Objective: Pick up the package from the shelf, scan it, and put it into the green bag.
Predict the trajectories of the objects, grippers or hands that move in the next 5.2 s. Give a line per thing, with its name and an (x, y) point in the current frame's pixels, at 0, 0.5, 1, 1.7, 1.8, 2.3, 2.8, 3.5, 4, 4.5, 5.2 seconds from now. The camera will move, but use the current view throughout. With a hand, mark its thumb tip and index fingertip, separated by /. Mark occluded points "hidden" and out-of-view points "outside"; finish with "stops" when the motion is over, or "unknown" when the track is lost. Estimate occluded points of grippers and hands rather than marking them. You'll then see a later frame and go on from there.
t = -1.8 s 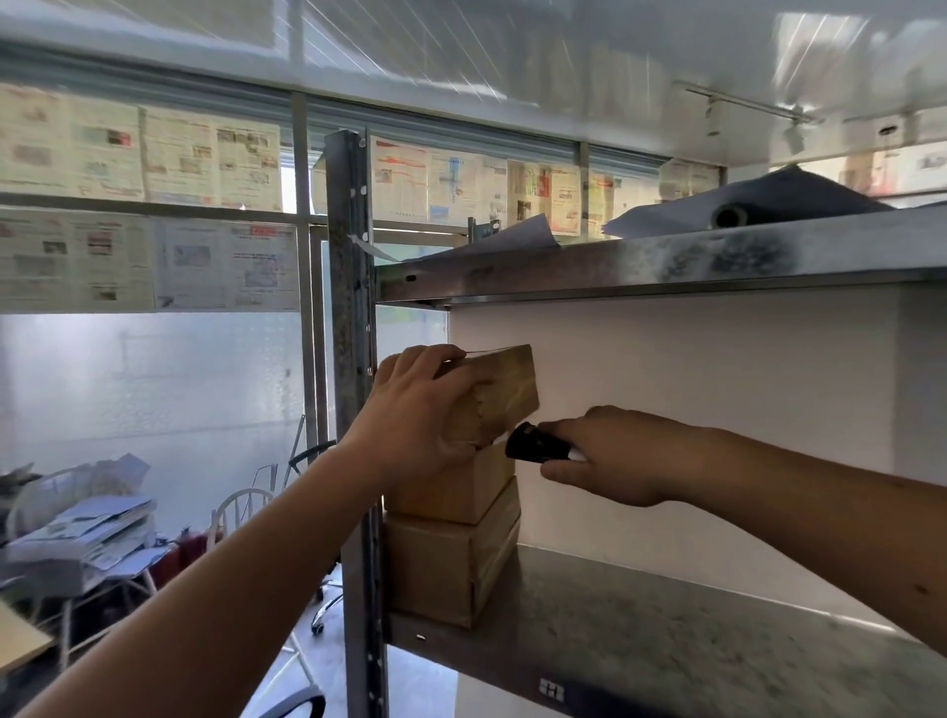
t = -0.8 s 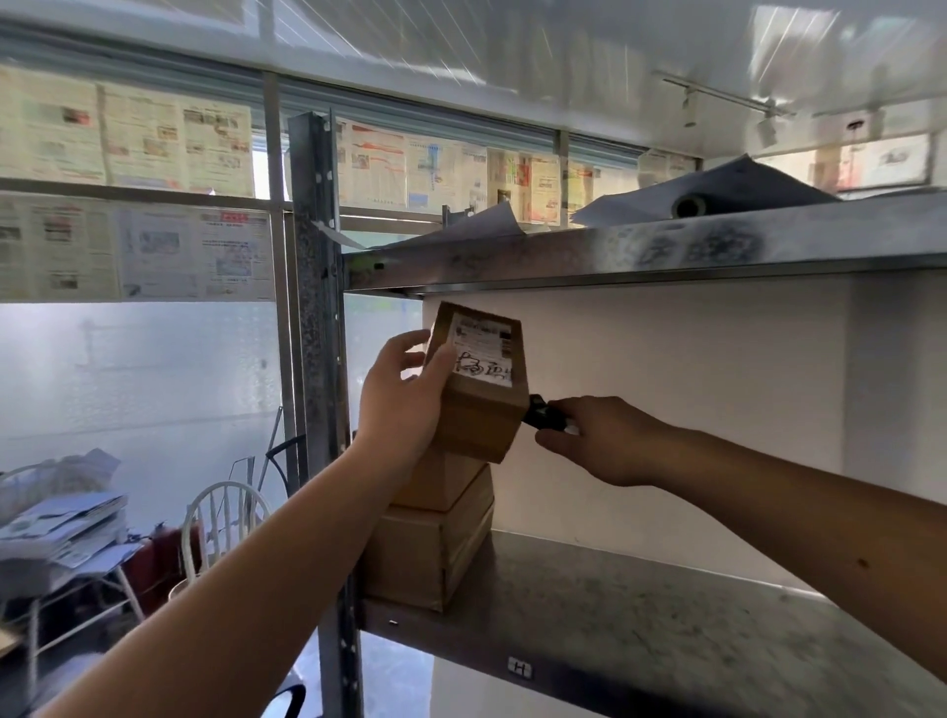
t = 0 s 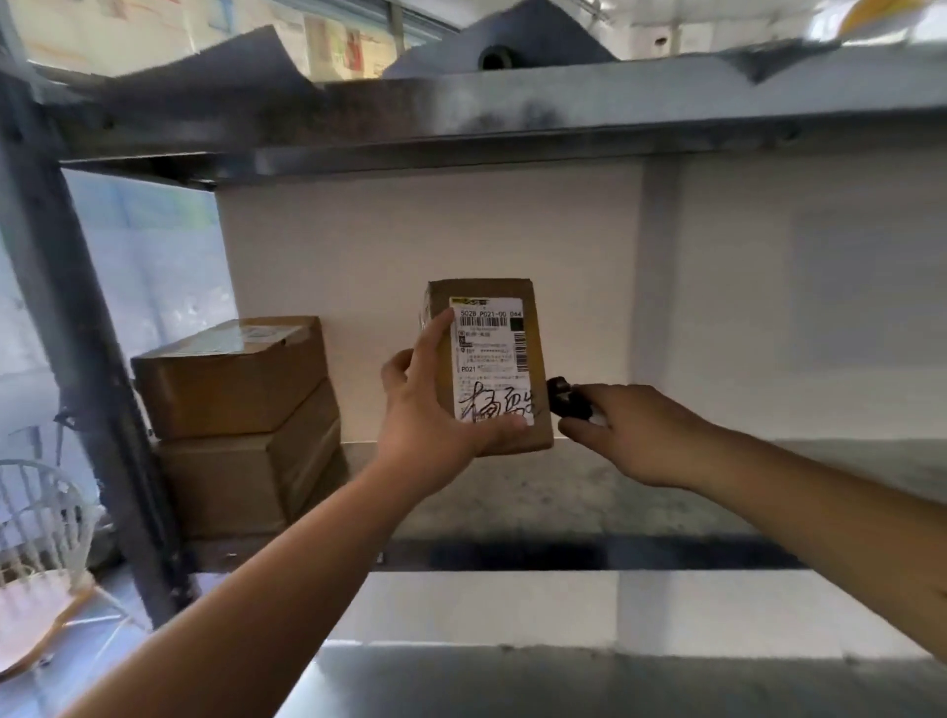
yellow-brown cardboard box with scribbled label: (487, 366) (537, 407) (544, 409) (590, 458) (633, 495) outside outside hidden outside hidden hidden
black handheld barcode scanner: (568, 400) (648, 461) (667, 505) (716, 574) (757, 625) outside hidden hidden hidden hidden hidden
left hand: (523, 421)/(452, 315) (580, 474)/(532, 369) (577, 481)/(545, 380) (627, 574)/(550, 407) (663, 623)/(588, 433) outside unknown
right hand: (560, 417)/(562, 406) (651, 474)/(632, 451) (679, 524)/(652, 468) (710, 596)/(698, 552) (743, 642)/(733, 585) outside unknown

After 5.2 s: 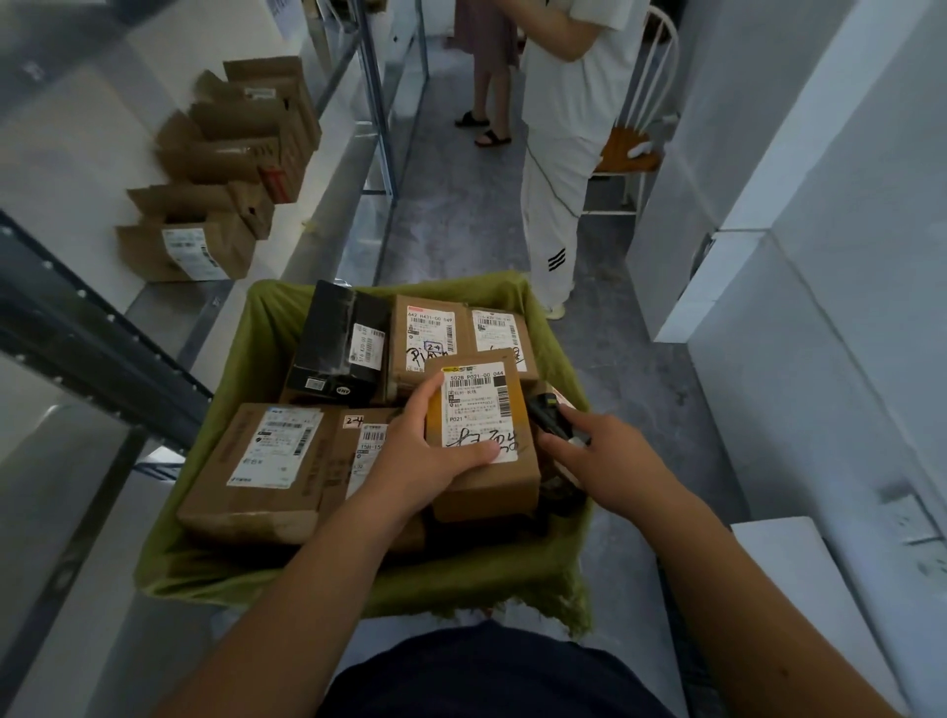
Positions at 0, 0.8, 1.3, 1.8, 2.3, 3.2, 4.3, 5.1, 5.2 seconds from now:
black handheld barcode scanner: (552, 417) (566, 419) (456, 518) outside outside hidden hidden hidden hidden
left hand: (500, 444)/(447, 366) (505, 452)/(465, 368) (364, 565)/(320, 458) outside outside unknown
right hand: (544, 430)/(561, 397) (550, 432)/(581, 392) (429, 553)/(482, 476) outside/(198, 665) outside unknown

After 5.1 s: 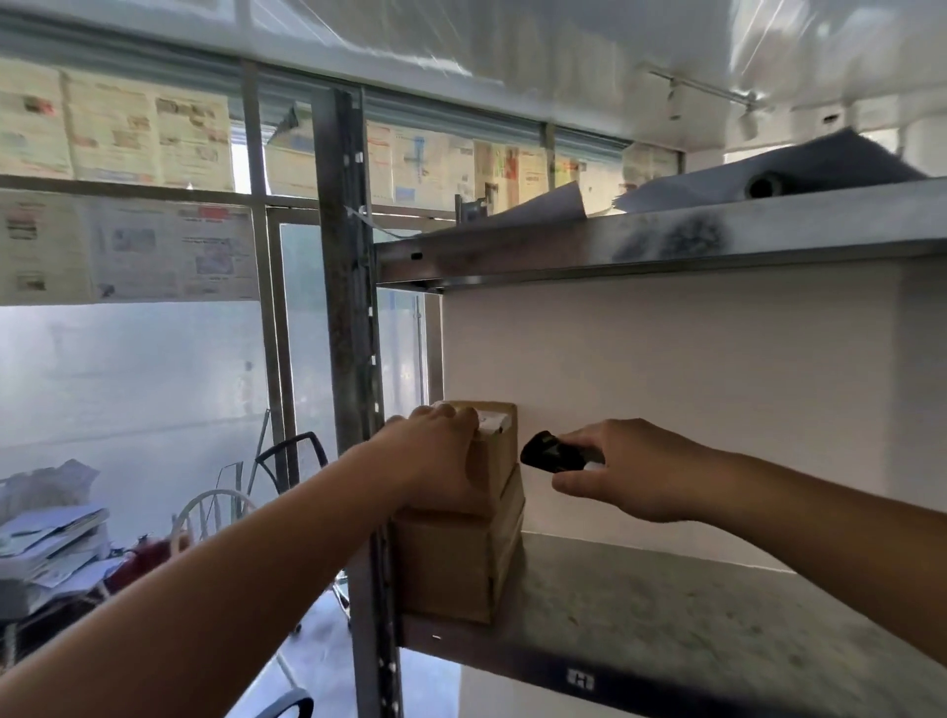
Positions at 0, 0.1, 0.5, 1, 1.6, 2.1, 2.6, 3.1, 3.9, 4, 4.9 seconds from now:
orange cardboard box with small label: (466, 456) (463, 455) (491, 460) (660, 527) (763, 609) (768, 600) (773, 580) (789, 588) outside outside hidden
black handheld barcode scanner: (555, 453) (554, 456) (586, 463) (794, 520) (922, 598) outside outside outside outside hidden hidden
left hand: (496, 504)/(474, 430) (510, 479)/(477, 425) (513, 449)/(500, 421) (670, 534)/(676, 464) (769, 544)/(691, 484) (816, 609)/(667, 482) (818, 682)/(729, 511) (811, 696)/(730, 520) outside outside unknown
right hand: (550, 476)/(551, 451) (548, 476)/(549, 452) (581, 486)/(591, 477) (786, 547)/(790, 528) (914, 624)/(894, 575) outside/(930, 588) outside outside outside unknown

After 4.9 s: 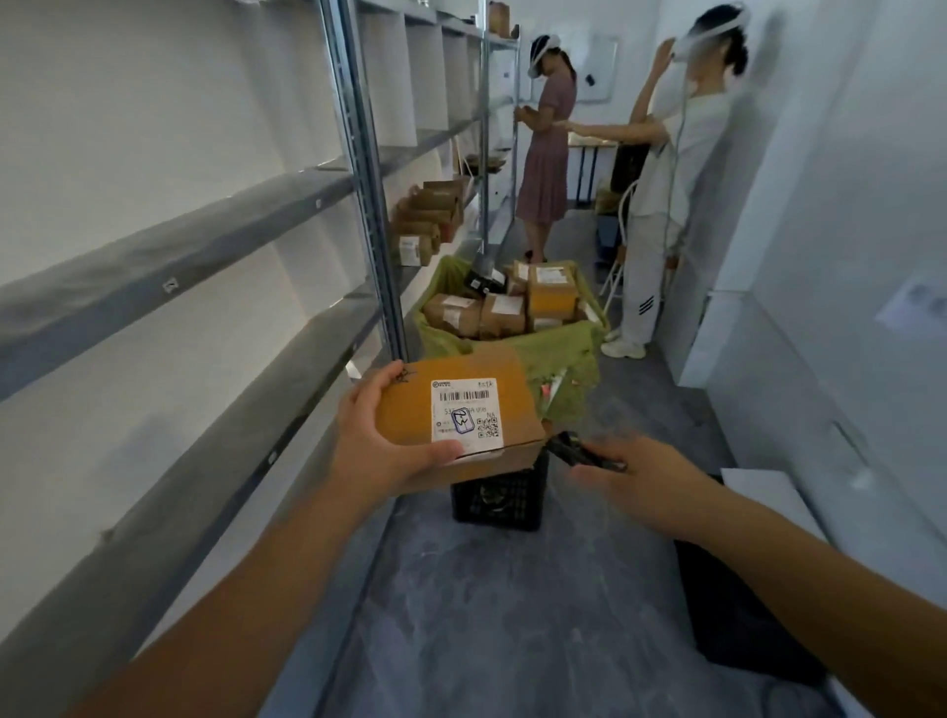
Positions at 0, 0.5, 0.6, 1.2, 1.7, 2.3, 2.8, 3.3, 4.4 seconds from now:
orange cardboard box with small label: (457, 417) (480, 377) (481, 372) (470, 342) (485, 320) (498, 320) (498, 320) (498, 320) hidden
black handheld barcode scanner: (579, 453) (552, 363) (544, 347) (534, 302) (543, 259) (533, 263) (474, 273) (377, 344) hidden
left hand: (465, 451)/(401, 361) (472, 350)/(438, 308) (469, 334)/(439, 301) (476, 293)/(447, 275) (496, 275)/(466, 267) (499, 277)/(479, 273) (445, 311)/(414, 312) (374, 380)/(314, 387) unknown
right hand: (569, 465)/(571, 465) (544, 368)/(547, 377) (536, 349)/(540, 354) (530, 301)/(534, 302) (541, 260)/(541, 264) (532, 263)/(530, 267) (477, 271)/(468, 274) (387, 346)/(363, 336) unknown

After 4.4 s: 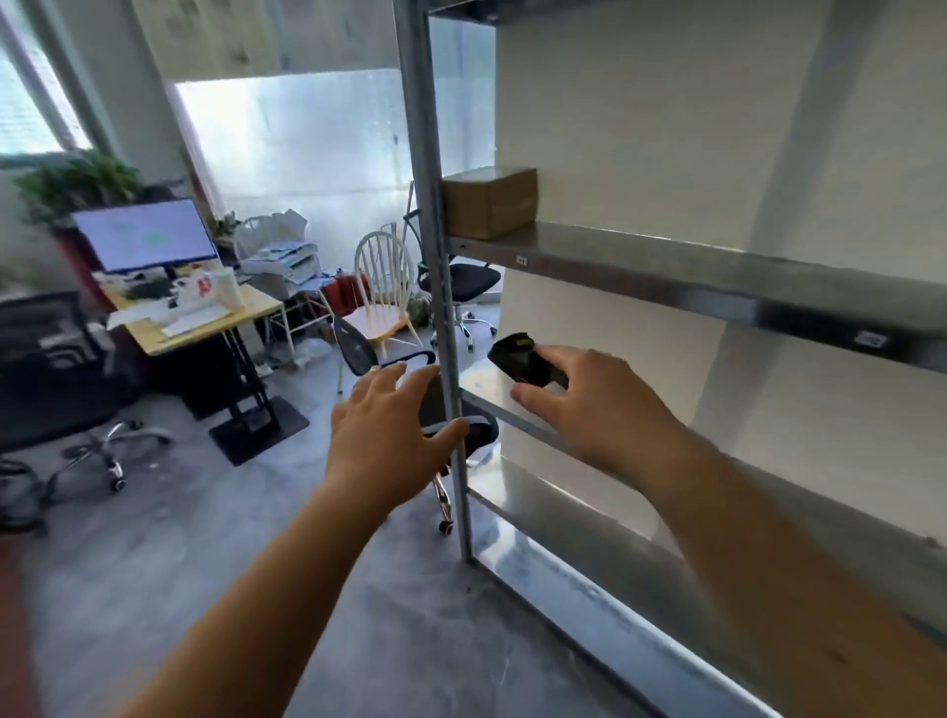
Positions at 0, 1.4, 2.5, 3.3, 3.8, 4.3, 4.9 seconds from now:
plain brown cardboard box with white label: (490, 201) (476, 194) (525, 200) (497, 171) (494, 161) (491, 171) (488, 174)
black handheld barcode scanner: (524, 361) (518, 191) (583, 205) (574, 208) (534, 194) (497, 226) (498, 250)
left hand: (468, 415)/(433, 359) (479, 219)/(505, 166) (525, 189)/(524, 171) (504, 197)/(492, 158) (503, 220)/(491, 158) (497, 227)/(486, 169) (495, 230)/(482, 173)
right hand: (513, 380)/(526, 348) (505, 198)/(528, 192) (570, 211)/(582, 221) (561, 217)/(575, 217) (519, 196)/(542, 182) (484, 229)/(507, 222) (482, 253)/(510, 245)

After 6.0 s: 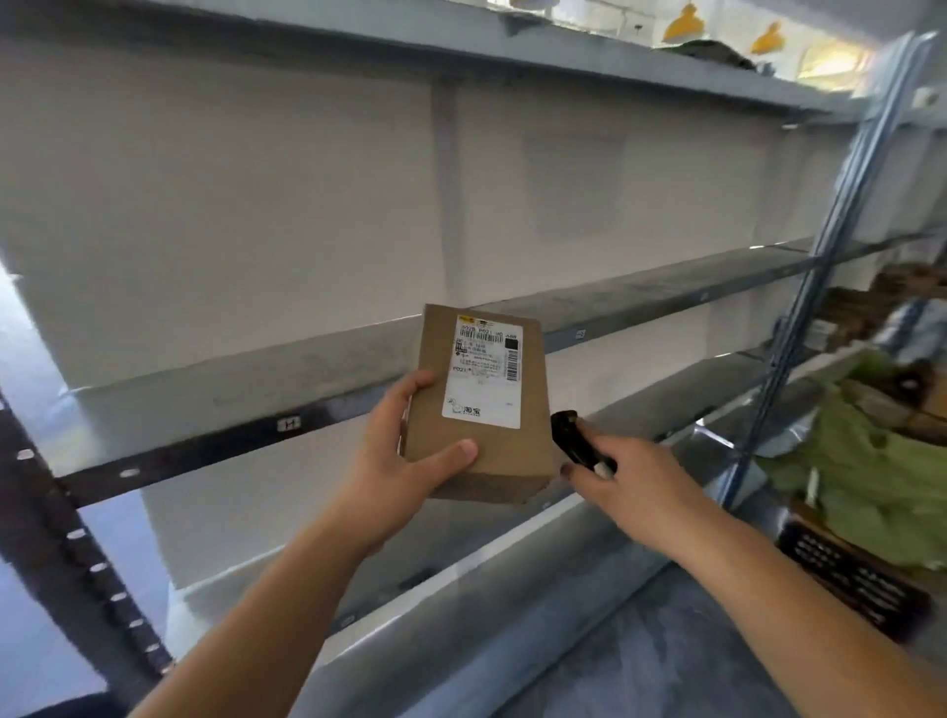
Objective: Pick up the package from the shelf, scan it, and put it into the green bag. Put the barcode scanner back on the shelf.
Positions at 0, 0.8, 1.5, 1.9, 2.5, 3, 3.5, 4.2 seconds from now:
plain brown cardboard box with white label: (476, 403) outside (927, 312) (910, 287) outside outside outside outside
black handheld barcode scanner: (579, 443) (904, 494) (935, 431) (932, 388) outside (942, 346) (881, 324) (839, 313)
left hand: (473, 447)/(435, 376) (831, 440)/(790, 394) (865, 378)/(846, 357) (868, 342)/(855, 330) (888, 346)/(876, 335) (895, 350)/(873, 337) (871, 320)/(844, 304) (846, 308)/(807, 297)
right hand: (563, 463)/(563, 418) (893, 494)/(903, 470) (922, 432)/outside (922, 387)/outside outside (938, 345)/(941, 343) (878, 326)/(879, 327) (841, 315)/(831, 313)

